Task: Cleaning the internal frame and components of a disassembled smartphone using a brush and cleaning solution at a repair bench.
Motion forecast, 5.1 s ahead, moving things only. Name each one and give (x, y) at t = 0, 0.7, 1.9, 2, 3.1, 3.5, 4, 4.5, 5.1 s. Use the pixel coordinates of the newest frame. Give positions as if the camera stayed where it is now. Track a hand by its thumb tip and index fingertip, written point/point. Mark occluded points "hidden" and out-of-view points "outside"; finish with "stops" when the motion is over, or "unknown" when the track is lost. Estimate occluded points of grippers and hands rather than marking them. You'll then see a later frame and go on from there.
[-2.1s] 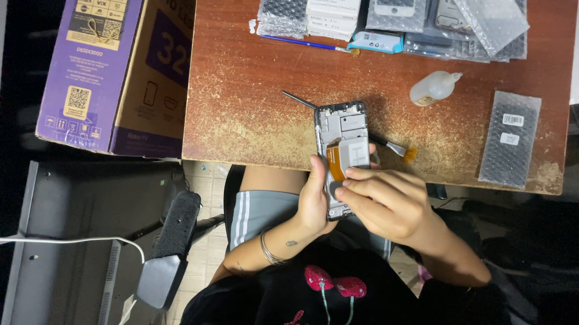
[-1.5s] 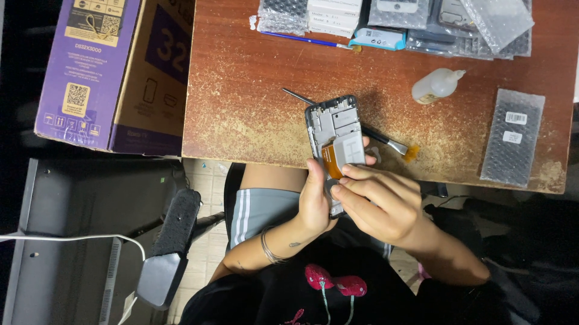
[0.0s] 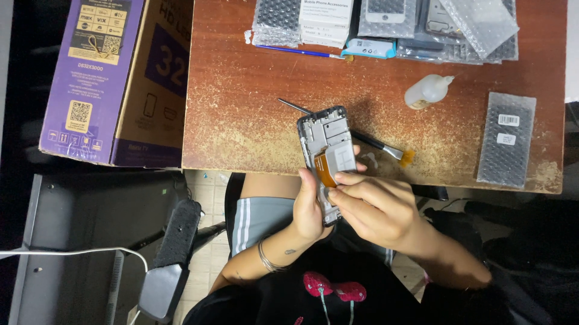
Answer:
disassembled smartphone with orange flex cable: (329, 165) (343, 168) (340, 165) (339, 165) (345, 167) (346, 167) (341, 167) (327, 160) (345, 164)
small gray pry pick: (327, 192) (329, 188) (326, 195) (326, 195) (331, 191) (330, 190) hidden hidden (376, 114)
left hand: (301, 168)/(350, 148) (318, 172)/(363, 157) (307, 169)/(363, 152) (307, 169)/(363, 151) (312, 166)/(368, 157) (317, 164)/(369, 157) (310, 159)/(351, 152) (290, 153)/(348, 143) (320, 164)/(357, 151)
right hand: (338, 191)/(333, 197) (338, 188)/(332, 192) (337, 193)/(326, 199) (337, 192)/(327, 199) (339, 196)/(332, 197) (344, 195)/(334, 196) (346, 174)/(336, 172) (378, 116)/(384, 101) (337, 185)/(334, 183)

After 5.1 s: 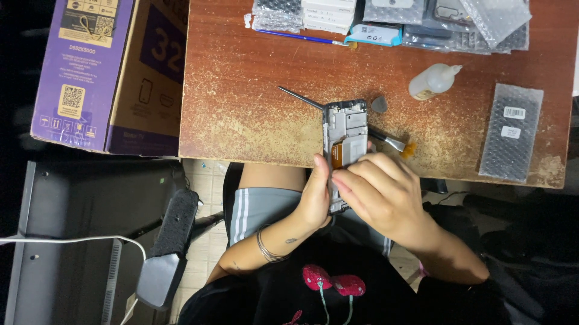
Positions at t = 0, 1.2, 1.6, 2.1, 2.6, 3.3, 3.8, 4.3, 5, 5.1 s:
disassembled smartphone with orange flex cable: (346, 155) (343, 155) (345, 161) (334, 151) (316, 144) (314, 148) (346, 153) (352, 150) (335, 147) (334, 149)
black-handled brush with orange bristles: (370, 132) (370, 132) (370, 132) (370, 132) (370, 132) (379, 123) (456, 230) (515, 240) (523, 240) (529, 230)
left hand: (321, 156)/(358, 142) (316, 149)/(341, 134) (311, 147)/(363, 156) (299, 142)/(357, 137) (281, 137)/(336, 126) (274, 136)/(337, 128) (310, 141)/(368, 139) (311, 134)/(379, 131) (298, 142)/(361, 135) (299, 142)/(357, 133)
right hand: (338, 177)/(335, 175) (336, 176)/(336, 172) (379, 145)/(378, 149) (474, 152)/(463, 157) (426, 177)/(432, 167) (383, 140)/(395, 132) (369, 194)/(369, 181) (387, 212)/(378, 195) (380, 209)/(370, 198) (391, 204)/(384, 194)

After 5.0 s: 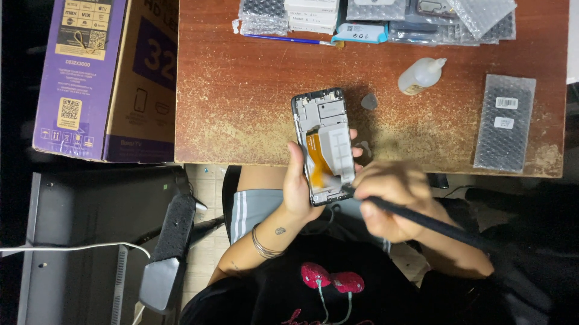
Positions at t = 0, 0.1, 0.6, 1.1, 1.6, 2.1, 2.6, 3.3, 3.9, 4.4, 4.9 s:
disassembled smartphone with orange flex cable: (324, 146) (323, 148) (303, 144) (303, 143) (319, 149) (324, 151) (324, 151) (320, 150) (325, 149) stops
left hand: (286, 143)/(349, 133) (288, 143)/(345, 131) (280, 163)/(311, 129) (285, 162)/(312, 128) (292, 158)/(329, 137) (296, 155)/(339, 134) (296, 154)/(337, 133) (285, 154)/(341, 135) (291, 152)/(348, 138) (289, 149)/(343, 135) (290, 148)/(342, 132)
right hand: (363, 205)/(354, 194) (375, 200)/(368, 190) (366, 188)/(359, 183) (363, 167)/(362, 164) (373, 167)/(373, 161) (377, 180)/(370, 169) (358, 171)/(363, 161) (364, 198)/(352, 187) (373, 184)/(358, 175) (373, 190)/(358, 189) (365, 202)/(349, 187)

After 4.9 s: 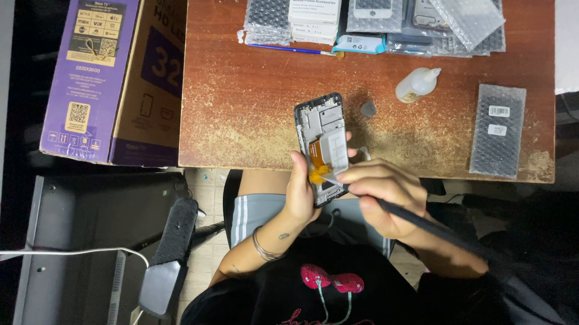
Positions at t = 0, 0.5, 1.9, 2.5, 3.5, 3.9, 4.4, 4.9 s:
disassembled smartphone with orange flex cable: (323, 150) (320, 153) (311, 149) (319, 153) (303, 140) (311, 149) (319, 156) (334, 162)
black-handled brush with orange bristles: (423, 224) (408, 221) (432, 236) (434, 213) (438, 225) (436, 213) (448, 211) (464, 220)
left hand: (292, 152)/(342, 137) (290, 161)/(334, 145) (281, 158)/(328, 133) (286, 159)/(337, 136) (275, 156)/(314, 122) (282, 162)/(326, 133) (291, 165)/(328, 134) (310, 173)/(335, 149)
right hand: (365, 200)/(350, 186) (362, 184)/(357, 173) (370, 203)/(358, 199) (386, 188)/(370, 184) (363, 200)/(354, 198) (376, 194)/(362, 189) (396, 182)/(381, 180) (415, 192)/(393, 188)

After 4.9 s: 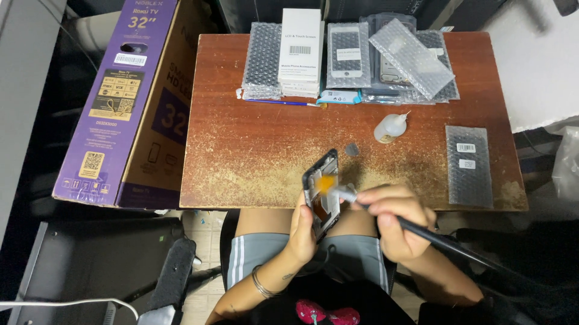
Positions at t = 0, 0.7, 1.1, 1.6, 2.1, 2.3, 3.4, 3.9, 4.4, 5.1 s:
disassembled smartphone with orange flex cable: (321, 195) (326, 202) (329, 202) (332, 204) (334, 201) (333, 202) (287, 180) (301, 186) (310, 187) (312, 194)
black-handled brush with orange bristles: (430, 237) (437, 218) (434, 234) (447, 230) (430, 242) (432, 232) (414, 230) (376, 255) (410, 247) (394, 134)
left hand: (300, 206)/(322, 184) (309, 213)/(330, 185) (307, 212)/(332, 190) (310, 212)/(335, 188) (313, 205)/(334, 184) (309, 202)/(331, 182) (258, 185)/(293, 158) (271, 192)/(315, 169) (282, 190)/(327, 172) (278, 181)/(288, 162)
right hand: (386, 214)/(370, 212) (403, 196)/(391, 191) (399, 214)/(385, 209) (408, 208)/(394, 210) (387, 221)/(374, 218) (384, 215)/(371, 214) (360, 209)/(354, 212) (333, 237)/(326, 228) (347, 227)/(341, 226) (355, 178)/(352, 182)

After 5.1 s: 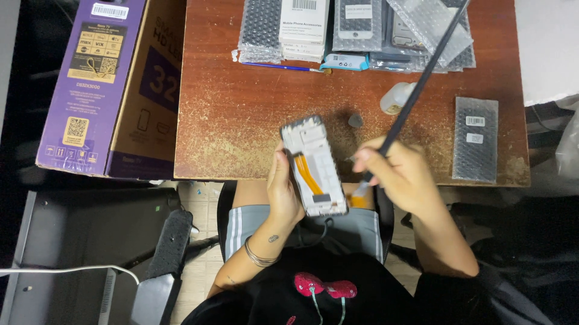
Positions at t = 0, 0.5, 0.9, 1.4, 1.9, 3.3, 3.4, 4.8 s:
disassembled smartphone with orange flex cable: (314, 167) (310, 183) (312, 185) (318, 203) (317, 205) (311, 197) (311, 199) (307, 196)
black-handled brush with orange bristles: (409, 104) (434, 170) (439, 202) (439, 192) (433, 252) (401, 224) (398, 219) (410, 214)
left hand: (278, 153)/(289, 133) (304, 159)/(309, 145) (305, 159)/(309, 145) (319, 175)/(317, 147) (318, 182)/(314, 149) (292, 168)/(347, 159) (293, 170)/(348, 162) (284, 167)/(341, 169)
right hand: (363, 151)/(358, 156) (414, 166)/(394, 175) (384, 204)/(372, 207) (408, 185)/(393, 181) (407, 259)/(390, 254) (362, 213)/(353, 206) (367, 206)/(360, 196) (372, 192)/(362, 189)

